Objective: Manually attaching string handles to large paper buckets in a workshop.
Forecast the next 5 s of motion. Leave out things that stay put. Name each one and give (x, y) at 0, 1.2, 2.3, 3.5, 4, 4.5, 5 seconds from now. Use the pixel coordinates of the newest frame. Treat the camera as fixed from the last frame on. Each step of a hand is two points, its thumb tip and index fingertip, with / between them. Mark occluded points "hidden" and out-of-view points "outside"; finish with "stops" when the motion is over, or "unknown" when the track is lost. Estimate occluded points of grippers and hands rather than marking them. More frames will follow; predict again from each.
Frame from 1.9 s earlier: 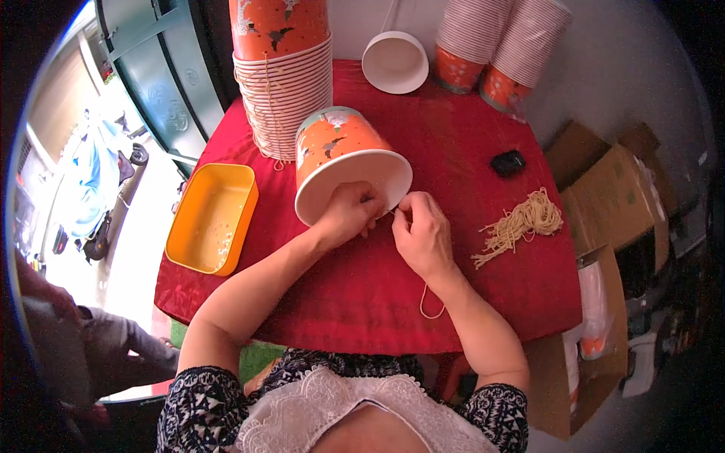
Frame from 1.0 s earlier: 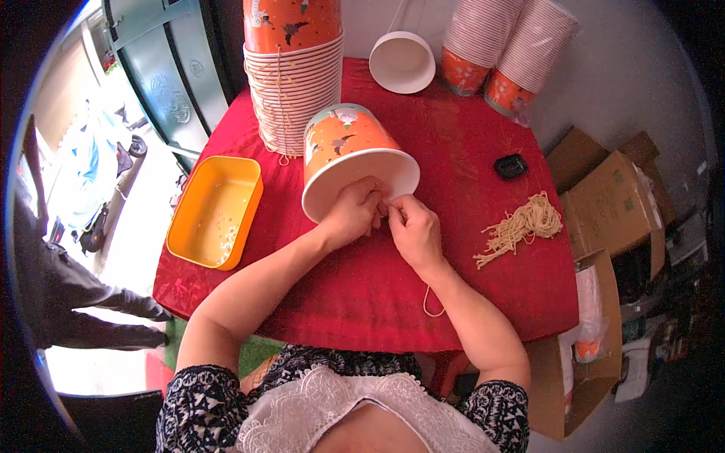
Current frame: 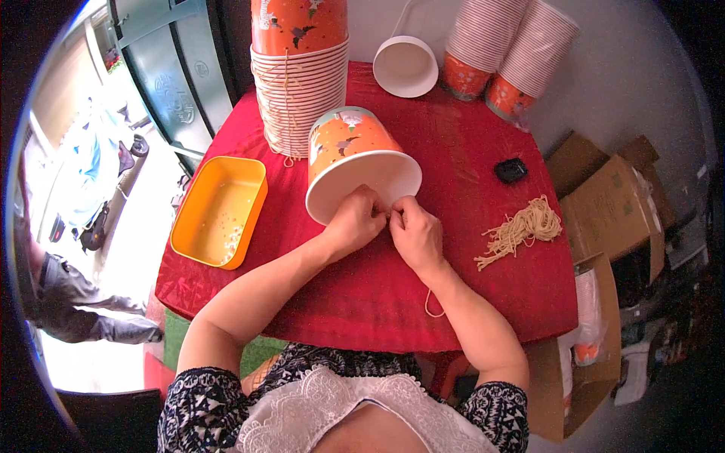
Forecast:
beige handle string: (428, 294) (429, 286) (427, 287) (429, 284) (430, 281) (429, 278) (431, 271)
left hand: (380, 215)/(379, 211) (380, 216)/(379, 210) (380, 214)/(379, 210) (384, 208)/(378, 206) (382, 217)/(376, 217) (374, 221)/(371, 217) (395, 265)/(379, 256)
right hand: (395, 211)/(399, 207) (394, 213)/(392, 214) (395, 210)/(394, 210) (401, 215)/(401, 218) (396, 205)/(405, 214) (398, 207)/(404, 214) (420, 190)/(425, 204)

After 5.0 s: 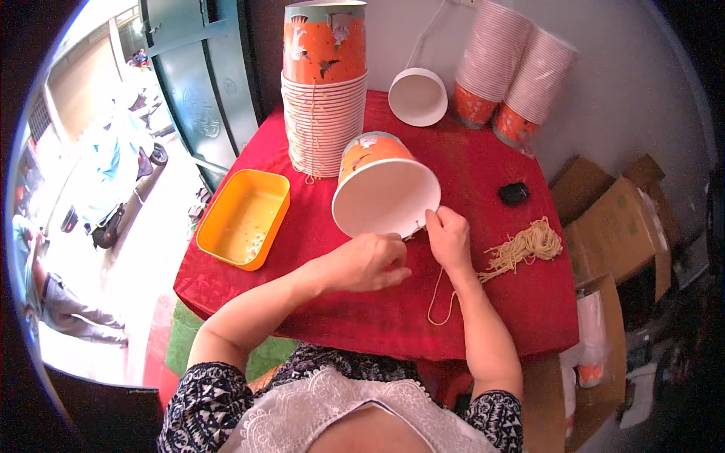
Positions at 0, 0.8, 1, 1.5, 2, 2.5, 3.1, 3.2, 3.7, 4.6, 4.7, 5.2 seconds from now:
orange printed paper bucket: (384, 183) (388, 248) (376, 210) (374, 215) (368, 221) stops
beige handle string: (437, 283) (434, 208) (453, 192) (451, 242) (425, 243) (423, 248) (414, 243) (414, 243) (413, 241) (403, 241) stops
left hand: (405, 275)/(391, 266) (384, 265)/(353, 264) (370, 195)/(347, 210) (379, 230)/(357, 244) (406, 300)/(406, 273) (400, 296)/(399, 292) (383, 309)/(380, 306) (383, 307)/(379, 305) (376, 309)/(377, 303) (334, 238)/(337, 231) (332, 236)/(338, 230) (373, 245)/(385, 241)
right hand: (430, 211)/(434, 224) (440, 205)/(431, 201) (504, 216)/(487, 214) (545, 255)/(523, 274) (509, 254)/(484, 263) (472, 278)/(449, 275) (396, 305)/(398, 303) (396, 303)/(401, 304) (392, 307)/(398, 307) (390, 276)/(398, 291) (390, 276)/(398, 288) (388, 270)/(394, 281)

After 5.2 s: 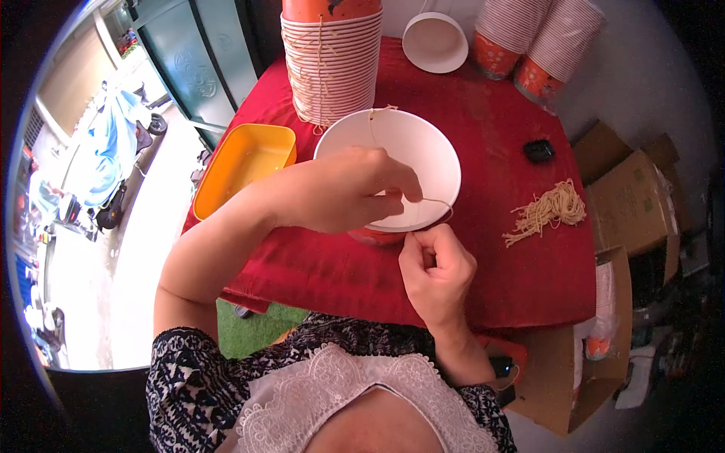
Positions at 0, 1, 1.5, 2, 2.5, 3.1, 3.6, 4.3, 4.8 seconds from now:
orange printed paper bucket: (387, 174) (387, 174) (387, 174) (387, 174) (387, 174) (380, 124) (385, 133) (365, 152) (362, 154)
beige handle string: (431, 200) (426, 195) (428, 193) (417, 195) (420, 206) (412, 161) (387, 152) (392, 188) (372, 184)
left hand: (394, 204)/(407, 200) (401, 191)/(390, 195) (410, 185)/(396, 196) (405, 186)/(403, 188) (405, 212)/(404, 208) (403, 176)/(400, 169) (399, 185)/(389, 180) (387, 183)/(388, 180) (386, 177)/(387, 174)
right hand: (411, 233)/(418, 245) (413, 243)/(430, 219) (418, 220)/(421, 209) (419, 208)/(413, 216) (429, 211)/(422, 205) (424, 186)/(430, 178) (418, 183)/(419, 175) (417, 203)/(421, 193) (426, 193)/(428, 185)

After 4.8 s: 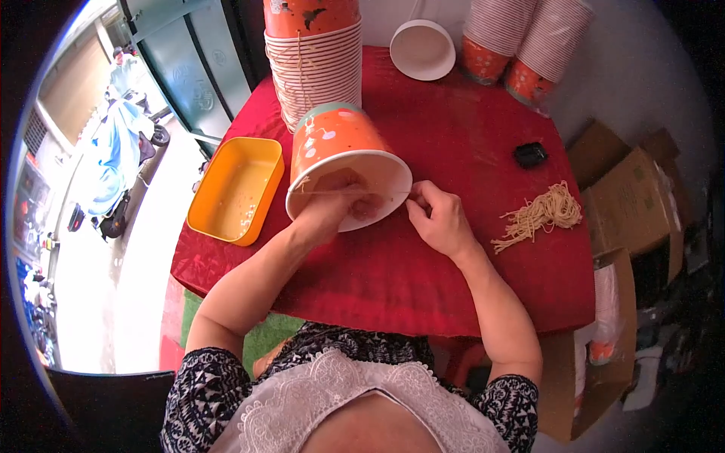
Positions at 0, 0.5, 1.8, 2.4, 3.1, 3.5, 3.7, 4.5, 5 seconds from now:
orange printed paper bucket: (344, 164) (354, 161) (362, 164) (364, 164) (377, 163) (388, 162) (391, 163) (371, 150) (362, 153)
beige handle string: (357, 194) (365, 197) (379, 194) (382, 202) (386, 202) (393, 200) (384, 205) (340, 233) (338, 235)
left hand: (370, 186)/(372, 184) (386, 191)/(386, 190) (394, 181)/(397, 185) (401, 204)/(397, 204) (405, 231)/(407, 223) (408, 233)/(408, 224) (410, 236)/(409, 225) (393, 211)/(394, 206) (389, 213)/(389, 211)
right hand: (411, 201)/(413, 193) (404, 205)/(409, 207) (407, 203)/(409, 204) (425, 228)/(431, 230) (393, 238)/(381, 228) (418, 206)/(410, 196) (385, 248)/(372, 242) (420, 193)/(417, 188) (405, 208)/(401, 194)

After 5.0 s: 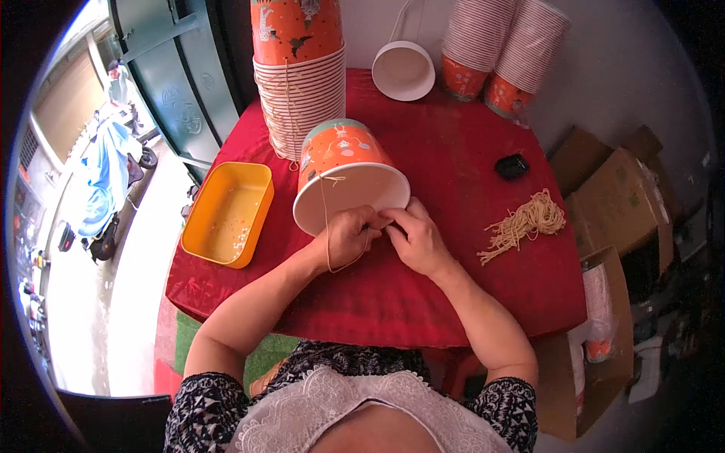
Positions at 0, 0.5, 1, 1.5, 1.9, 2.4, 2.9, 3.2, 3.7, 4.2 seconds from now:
beige handle string: (328, 255) (328, 255) (327, 251) (338, 257) (350, 259) (345, 261) (342, 259) (344, 259) (348, 254) (353, 250)
left hand: (377, 232)/(377, 230) (379, 225)/(373, 227) (374, 223)/(371, 224) (374, 223)/(375, 219) (375, 223)/(375, 211) (376, 222)/(371, 214) (371, 219)/(369, 215) (369, 218)/(368, 215) (365, 214)/(360, 212) (381, 218)/(373, 222)
right hand: (392, 226)/(387, 213) (389, 224)/(389, 218) (387, 225)/(388, 217) (388, 216)/(385, 208) (391, 218)/(386, 206) (395, 216)/(386, 204) (388, 227)/(389, 220) (387, 233)/(389, 231) (392, 239)/(394, 240) (392, 236)/(392, 236)

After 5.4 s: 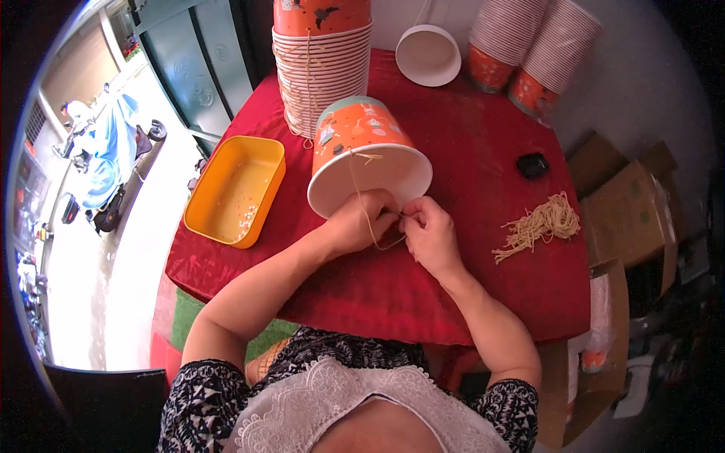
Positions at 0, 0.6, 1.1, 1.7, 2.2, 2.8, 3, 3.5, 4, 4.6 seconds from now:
beige handle string: (375, 242) (376, 235) (363, 244) (360, 240) (361, 243) (361, 240) (362, 240) (370, 241) stops
left hand: (391, 219)/(392, 213) (388, 204)/(386, 207) (388, 194)/(385, 204) (397, 193)/(394, 207) (396, 197)/(394, 208) (387, 192)/(392, 202) (381, 201)/(387, 199) (388, 217)/(386, 210) (388, 216)/(385, 210) (386, 212)/(385, 207)
right hand: (404, 218)/(405, 213) (399, 212)/(400, 210) (391, 208)/(396, 202) (395, 216)/(402, 194) (397, 216)/(399, 199) (403, 206)/(405, 206) (401, 206)/(404, 206) (400, 207)/(404, 207) stops

